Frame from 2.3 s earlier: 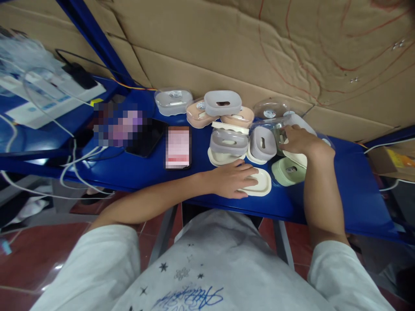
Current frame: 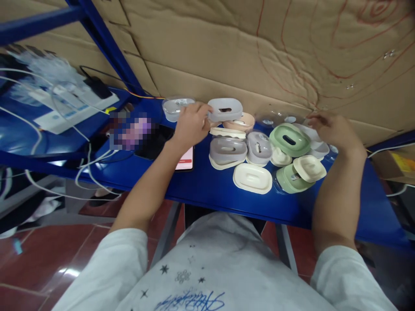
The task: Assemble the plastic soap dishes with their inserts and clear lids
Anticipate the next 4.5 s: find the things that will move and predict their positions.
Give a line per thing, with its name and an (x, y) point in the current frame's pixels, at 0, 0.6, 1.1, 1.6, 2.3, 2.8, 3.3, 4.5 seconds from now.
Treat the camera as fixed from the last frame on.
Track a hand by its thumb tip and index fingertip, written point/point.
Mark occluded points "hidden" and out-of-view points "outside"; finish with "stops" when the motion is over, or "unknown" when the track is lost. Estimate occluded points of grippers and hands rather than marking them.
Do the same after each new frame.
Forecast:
peach soap dish insert: (207, 122) (209, 123) (207, 121) (216, 117) (230, 111) (224, 109) (215, 121) (215, 121)
peach soap dish insert: (239, 123) (239, 123) (236, 123) (240, 124) (246, 122) (246, 122) (243, 132) (266, 99)
cream soap dish base: hidden hidden (211, 125) (218, 126) (229, 128) (234, 115) (235, 128) (235, 128)
clear plastic lid: (176, 108) (176, 108) (176, 108) (176, 108) (176, 108) (176, 108) (174, 108) (187, 110)
clear plastic lid: hidden hidden (237, 119) (243, 119) (251, 117) (237, 104) stops
left hand: (214, 120)/(214, 115) (207, 117)/(201, 109) (208, 130)/(205, 123) unknown
right hand: (312, 122)/(304, 121) (256, 133)/(248, 132) (242, 128)/(240, 116) (244, 122)/(243, 112) (249, 128)/(243, 132) (257, 119)/(251, 110) (245, 131)/(244, 131) (279, 100)/(273, 108)

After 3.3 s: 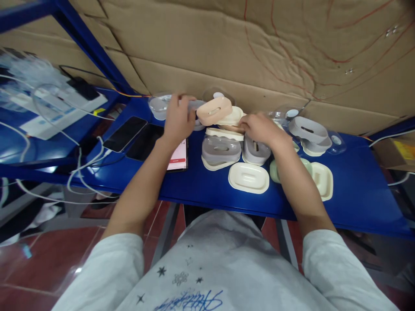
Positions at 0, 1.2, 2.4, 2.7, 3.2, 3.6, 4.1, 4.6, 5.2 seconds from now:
grey soap dish insert: (196, 107) (196, 107) (188, 107) (184, 108) stops
peach soap dish insert: (235, 128) (257, 90) (267, 110) stops
clear plastic lid: (161, 105) (178, 107) (204, 117) stops
left hand: (197, 110)/(195, 100) (188, 117)/(173, 100) (184, 108)/(184, 96) (179, 117)/(179, 106) (187, 120)/(189, 111) (189, 119)/(187, 113) stops
right hand: (239, 126)/(238, 126) (272, 90)/(267, 100) (327, 86)/(319, 83) (356, 82)/(345, 79) (371, 70)/(354, 72) (363, 67)/(345, 72) (384, 57)/(362, 63) outside outside

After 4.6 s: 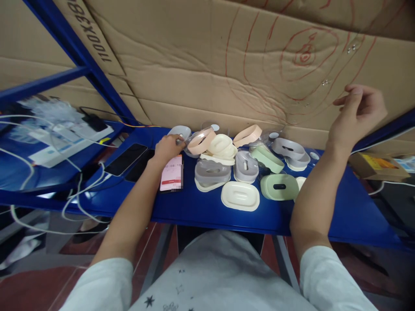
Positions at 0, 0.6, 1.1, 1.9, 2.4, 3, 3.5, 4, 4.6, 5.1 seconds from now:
grey soap dish insert: (213, 174) (213, 174) (213, 174) (213, 174) (213, 174) (213, 174) (213, 174) (220, 179) (218, 180) (217, 192)
grey soap dish insert: (180, 135) (180, 135) (170, 134) (199, 124) (198, 120) (187, 136) (183, 138) stops
cream soap dish base: (241, 196) (241, 196) (241, 196) (241, 196) (241, 196) (241, 196) (241, 196) (241, 196) (241, 196) (252, 207)
cream soap dish base: (209, 187) (209, 187) (209, 187) (209, 187) (209, 187) (209, 187) (209, 187) (214, 196) (213, 197) (207, 210)
cream soap dish base: hidden hidden hidden (203, 132) (209, 137) (293, 116) (320, 179) stops
left hand: (185, 144)/(184, 141) (184, 143)/(183, 141) (180, 145)/(177, 138) (193, 131)/(192, 129) (190, 129)/(190, 127) (182, 144)/(185, 138) (209, 200)/(219, 187) (208, 201)/(213, 198) (207, 204)/(210, 203) (194, 220)/(197, 219)
right hand: (362, 87)/(344, 89) (361, 86)/(342, 88) (342, 87)/(328, 88) (216, 145)/(209, 127) (225, 141)/(218, 138) (296, 128)/(297, 122) (319, 191)/(320, 184) (290, 208)/(284, 201) (279, 208)/(271, 204) (241, 225)/(236, 211)

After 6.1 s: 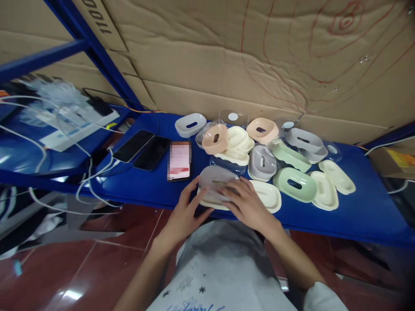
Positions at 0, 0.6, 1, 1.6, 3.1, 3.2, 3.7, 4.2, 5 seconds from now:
grey soap dish insert: (217, 182) (219, 197) (215, 199) (215, 197) (370, 199) (369, 198) (372, 182) (371, 175) (375, 180)
cream soap dish base: (265, 196) (265, 196) (265, 196) (265, 196) (260, 200) (258, 202) (235, 196) (235, 194) (233, 199)
clear plastic lid: (227, 165) (227, 165) (224, 171) (215, 189) (371, 195) (370, 193) (372, 178) (371, 172) (375, 178)
left hand: (209, 206)/(209, 188) (212, 210)/(215, 200) (207, 212)/(210, 204) (212, 211)/(202, 180) (245, 225)/(251, 207) (243, 222)/(249, 207) (224, 206)/(228, 198) (223, 205)/(227, 197) (225, 211)/(226, 206)
right hand: (223, 202)/(218, 190) (239, 199)/(230, 189) (232, 183)/(230, 170) (231, 198)/(223, 188) (353, 203)/(384, 198) (353, 202)/(380, 197) (361, 184)/(381, 182) (377, 178)/(388, 172) (269, 175)/(267, 164)

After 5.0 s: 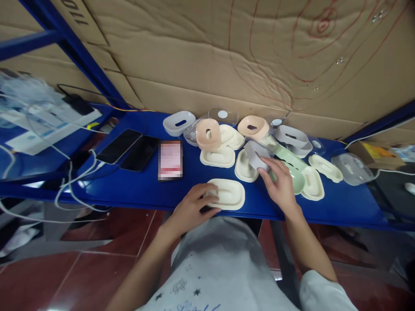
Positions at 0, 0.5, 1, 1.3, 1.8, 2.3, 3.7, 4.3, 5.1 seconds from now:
grey soap dish insert: (257, 155) (228, 188) (222, 188) (222, 189) (221, 188) (220, 189) (364, 201) stops
green soap dish insert: (295, 180) (295, 180) (295, 180) (295, 180) (295, 180) (295, 180) (295, 180) (281, 179) (233, 188)
cream soap dish base: (226, 194) (218, 200) (222, 200) (222, 202) hidden hidden hidden hidden hidden
cream soap dish base: (246, 167) (246, 167) (246, 167) (246, 167) (246, 167) (246, 167) (246, 167) (238, 186) (224, 202)
clear plastic lid: hidden (256, 158) (256, 158) (255, 161) (241, 173) (220, 187) (365, 199) stops
left hand: (219, 207)/(219, 203) (215, 207)/(213, 177) (215, 204)/(220, 193) (215, 204)/(219, 193) (217, 203)/(206, 171) (218, 205)/(212, 175) (214, 199)/(219, 189) (230, 200)/(227, 198) (208, 184)/(219, 172)
right hand: (260, 170)/(258, 159) (242, 214)/(234, 205) (235, 206)/(221, 201) (253, 170)/(253, 155) (237, 189)/(234, 168) (226, 204)/(222, 185) (346, 201)/(376, 195) (285, 197)/(279, 187) (233, 207)/(225, 196)

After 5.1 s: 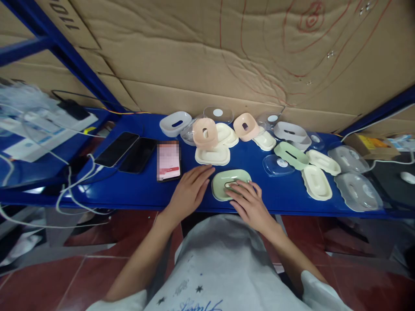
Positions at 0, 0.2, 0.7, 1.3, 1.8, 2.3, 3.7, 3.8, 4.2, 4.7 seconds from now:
green soap dish insert: (231, 184) (236, 183) (249, 169) (249, 169) (238, 166) (240, 171) (380, 165) (369, 166) (372, 168) (372, 168)
cream soap dish base: (224, 198) (227, 196) (247, 180) (247, 180) (237, 177) hidden hidden hidden hidden hidden
cream soap dish base: (316, 182) (316, 182) (316, 182) (316, 182) (316, 182) (316, 182) (316, 182) (316, 182) (316, 182) (298, 188)
cream soap dish base: (213, 155) (214, 155) (214, 184) (218, 189) (199, 182) (199, 182) (206, 180) (206, 181) (206, 180) (213, 182)
clear plastic lid: (279, 164) (279, 164) (279, 164) (270, 175) (240, 161) (241, 168) (382, 161) (370, 163) (374, 165) (374, 165)
left hand: (207, 182)/(217, 169) (205, 169)/(213, 157) (207, 198)/(211, 194) (209, 201)/(213, 199) (227, 178)/(230, 165) (232, 186)/(232, 173) (207, 189)/(210, 189) (207, 189)/(210, 189) (207, 188)/(210, 188) (213, 197)/(218, 192)
right hand: (233, 202)/(224, 192) (239, 199)/(230, 191) (267, 179)/(263, 163) (273, 189)/(274, 172) (251, 173)/(249, 157) (253, 183)/(246, 168) (358, 170)/(392, 168) (353, 170)/(385, 166) (359, 171)/(390, 167) (290, 201)/(292, 196)

